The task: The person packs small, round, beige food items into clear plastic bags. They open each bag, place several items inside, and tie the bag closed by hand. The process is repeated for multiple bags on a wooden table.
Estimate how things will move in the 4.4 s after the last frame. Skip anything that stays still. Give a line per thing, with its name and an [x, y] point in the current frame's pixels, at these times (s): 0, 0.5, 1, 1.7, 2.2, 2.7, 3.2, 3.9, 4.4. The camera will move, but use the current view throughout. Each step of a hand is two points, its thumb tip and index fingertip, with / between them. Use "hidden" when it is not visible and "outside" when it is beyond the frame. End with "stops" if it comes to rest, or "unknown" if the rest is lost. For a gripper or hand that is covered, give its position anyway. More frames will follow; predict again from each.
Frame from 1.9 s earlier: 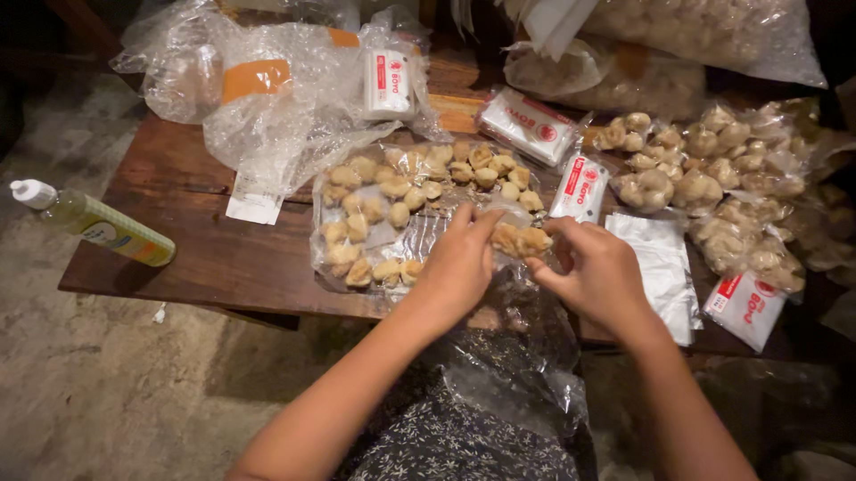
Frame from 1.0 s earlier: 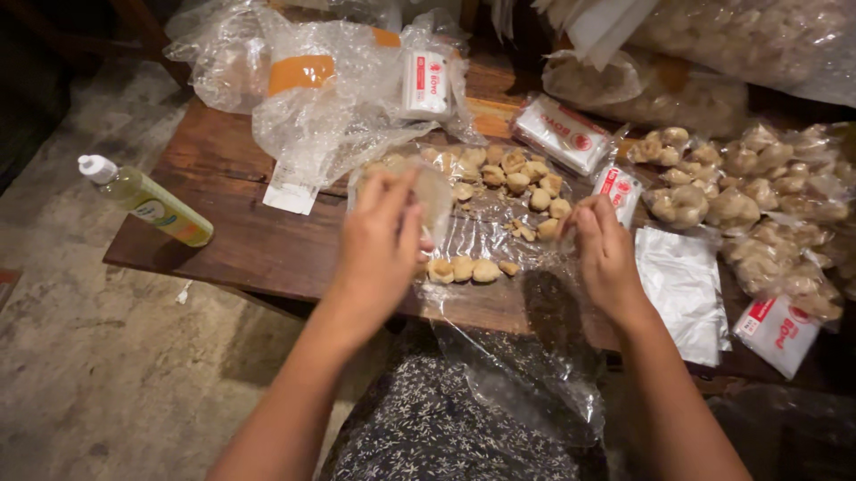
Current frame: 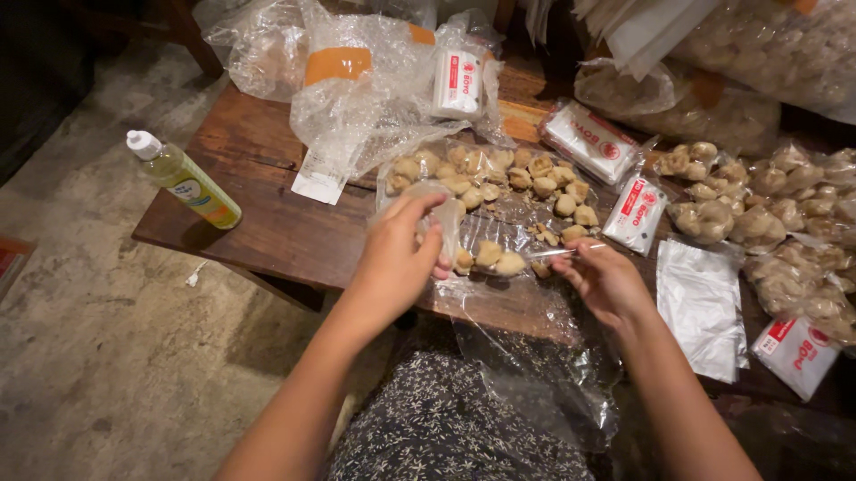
small clear plastic bag of round beige food pieces: [441, 234] [516, 256] [503, 200] [488, 215] [427, 211] [392, 226] [457, 250] [416, 239] [460, 247]
left hand: [440, 227]/[447, 199] [507, 227]/[510, 212] [488, 190]/[498, 163] [497, 176]/[496, 145] [414, 178]/[423, 147] [375, 203]/[380, 175] [463, 215]/[466, 194] [406, 198]/[405, 171] [463, 210]/[470, 177]
right hand: [585, 241]/[571, 246] [618, 197]/[598, 202] [602, 199]/[590, 198] [652, 261]/[640, 267] [636, 207]/[624, 218] [546, 224]/[538, 229] [553, 188]/[539, 193] [531, 216]/[519, 220] [629, 200]/[613, 203]

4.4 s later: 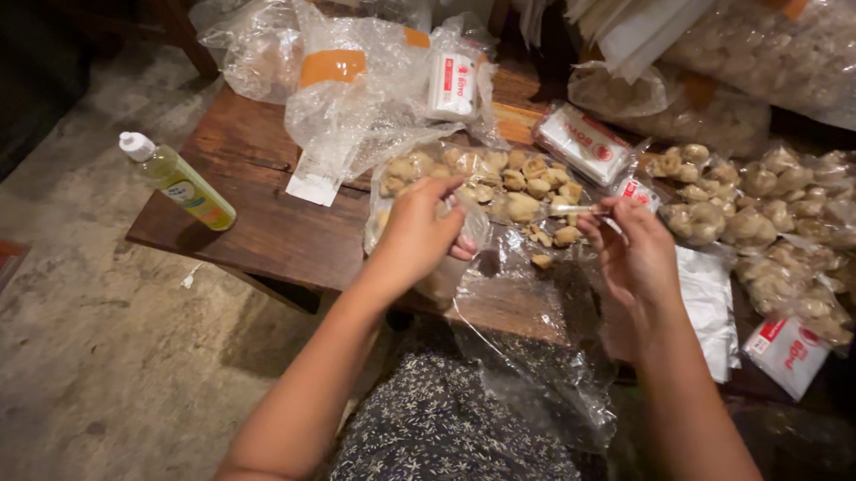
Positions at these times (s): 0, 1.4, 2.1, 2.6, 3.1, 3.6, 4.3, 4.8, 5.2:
small clear plastic bag of round beige food pieces: [457, 247] [531, 273] [529, 296] [543, 297] [539, 297] [560, 281] [516, 324] [518, 326] [548, 261]
left hand: [461, 211]/[468, 178] [509, 231]/[504, 174] [536, 298]/[534, 271] [533, 292]/[530, 285] [521, 285]/[524, 275] [536, 294]/[538, 256] [544, 295]/[549, 305] [544, 290]/[555, 309] [519, 264]/[547, 282]
right hand: [625, 202]/[609, 205] [557, 264]/[548, 260] [629, 261]/[612, 251] [553, 281]/[589, 286] [540, 282]/[562, 266] [563, 240]/[592, 248] [578, 260]/[560, 285] [564, 283]/[545, 274] [527, 301]/[520, 284]

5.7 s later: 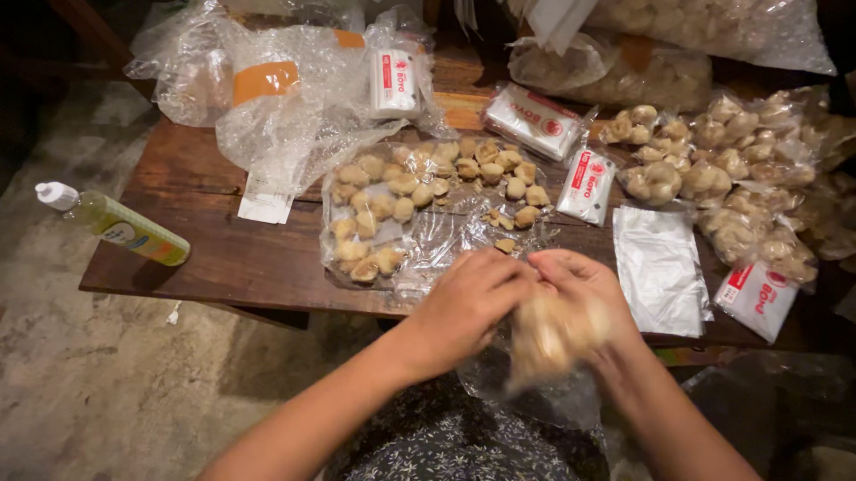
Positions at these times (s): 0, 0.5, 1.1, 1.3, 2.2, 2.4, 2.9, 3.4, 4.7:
small clear plastic bag of round beige food pieces: [551, 331] [530, 311] [515, 276] [517, 286] [543, 338] [545, 335] [530, 301] [559, 309] [710, 156]
left hand: [506, 306]/[528, 288] [514, 290]/[516, 253] [512, 272]/[511, 241] [512, 274]/[504, 243] [526, 306]/[519, 276] [528, 307]/[519, 273] [511, 272]/[512, 251] [546, 273]/[549, 270] [557, 231]/[560, 231]
right hand: [557, 267]/[545, 265] [527, 306]/[520, 289] [525, 268]/[528, 263] [525, 271]/[522, 252] [554, 318]/[541, 287] [541, 304]/[544, 266] [533, 270]/[530, 260] [558, 276]/[562, 268] [689, 229]/[704, 206]

